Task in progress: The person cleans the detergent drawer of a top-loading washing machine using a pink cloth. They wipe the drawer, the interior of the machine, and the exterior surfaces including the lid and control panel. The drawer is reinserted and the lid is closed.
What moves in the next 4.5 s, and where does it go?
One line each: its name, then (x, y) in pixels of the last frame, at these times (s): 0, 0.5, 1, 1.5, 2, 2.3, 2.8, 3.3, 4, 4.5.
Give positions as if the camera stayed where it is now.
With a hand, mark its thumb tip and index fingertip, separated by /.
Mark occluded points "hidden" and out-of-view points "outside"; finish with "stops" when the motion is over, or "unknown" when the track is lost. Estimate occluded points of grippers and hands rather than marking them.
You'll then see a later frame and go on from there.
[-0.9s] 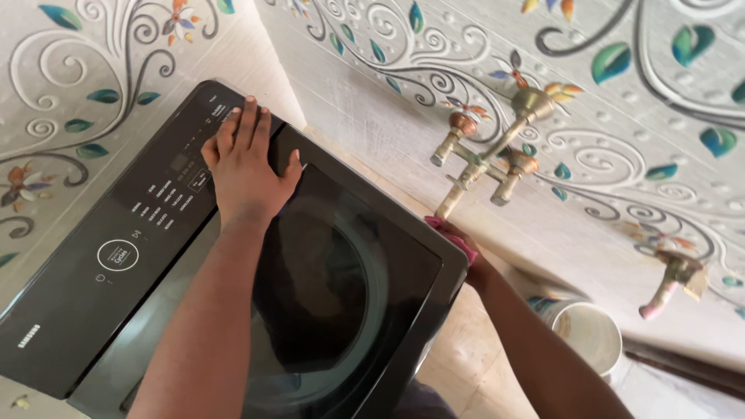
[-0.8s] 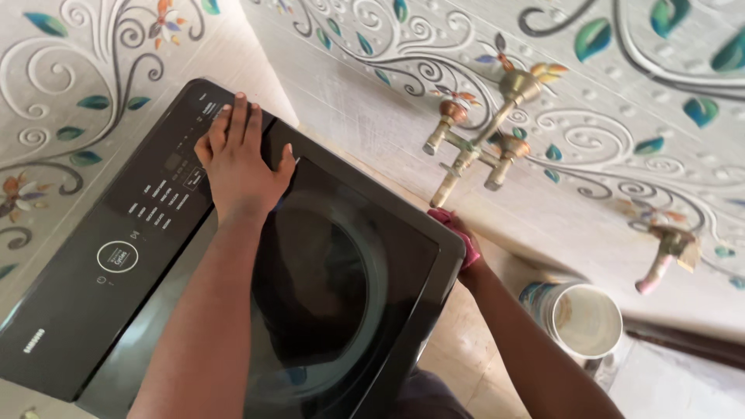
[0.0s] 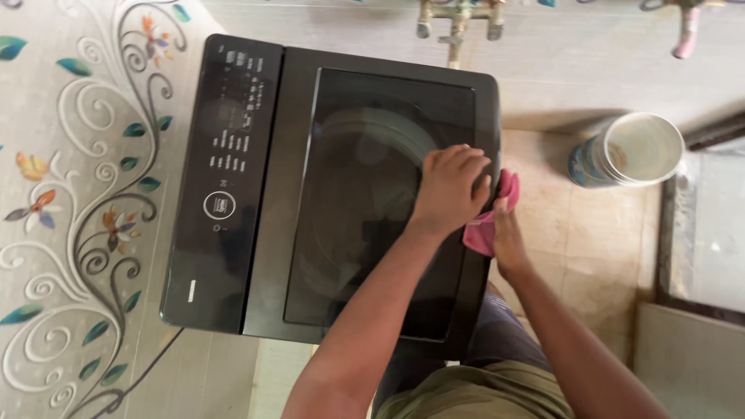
pink cloth: (494, 214) (486, 258) (497, 236) (480, 260) (472, 232) (461, 263) (456, 295) (470, 215) (467, 274) (456, 202)
left hand: (487, 180)/(486, 160) (497, 192)/(496, 179) (489, 193)/(498, 176) (483, 189)/(492, 172) (476, 194)/(481, 172) (467, 178)/(480, 163) (475, 165)/(487, 150) (510, 167)/(502, 135) (509, 162)/(510, 134) (514, 148)/(515, 120)
right hand: (504, 199)/(503, 177) (507, 256)/(488, 245) (508, 223)/(476, 210) (488, 251)/(486, 228) (487, 212)/(457, 199) (475, 236)/(452, 225) (468, 278)/(456, 265) (483, 192)/(457, 191) (468, 264)/(462, 249) (462, 185)/(457, 178)

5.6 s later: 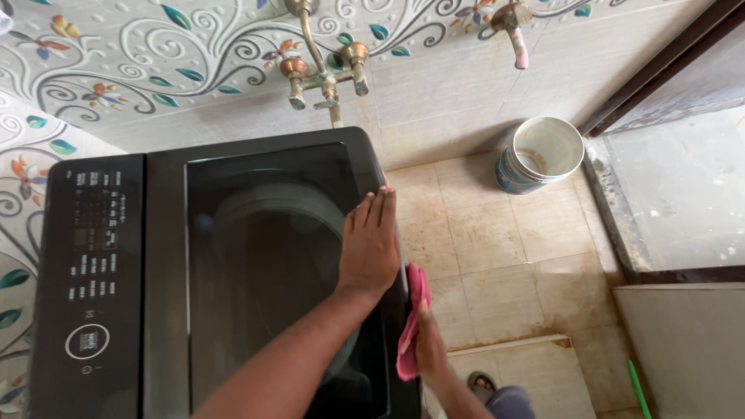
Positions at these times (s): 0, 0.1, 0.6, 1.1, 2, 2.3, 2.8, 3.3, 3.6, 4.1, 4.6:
pink cloth: (413, 320) (407, 300) (363, 159) (316, 164) (303, 164) (229, 167) (173, 298) (257, 337) (325, 217) (275, 164) (284, 320)
left hand: (394, 224)/(390, 189) (389, 229)/(382, 192) (390, 233)/(377, 183) (361, 241)/(339, 219) (267, 374)/(233, 386) (262, 367)/(222, 390) (258, 391)/(198, 409) (300, 337)/(248, 339) (305, 331)/(255, 335) (286, 346)/(239, 349) (271, 395)/(239, 374)
right hand: (425, 305)/(413, 282) (422, 287)/(410, 268) (368, 169)/(361, 135) (302, 236)/(268, 195) (295, 182)/(258, 153) (211, 174)/(179, 146) (168, 360)/(115, 306) (309, 372)/(259, 368) (331, 249)/(296, 208) (241, 196)/(240, 144) (275, 364)/(271, 308)

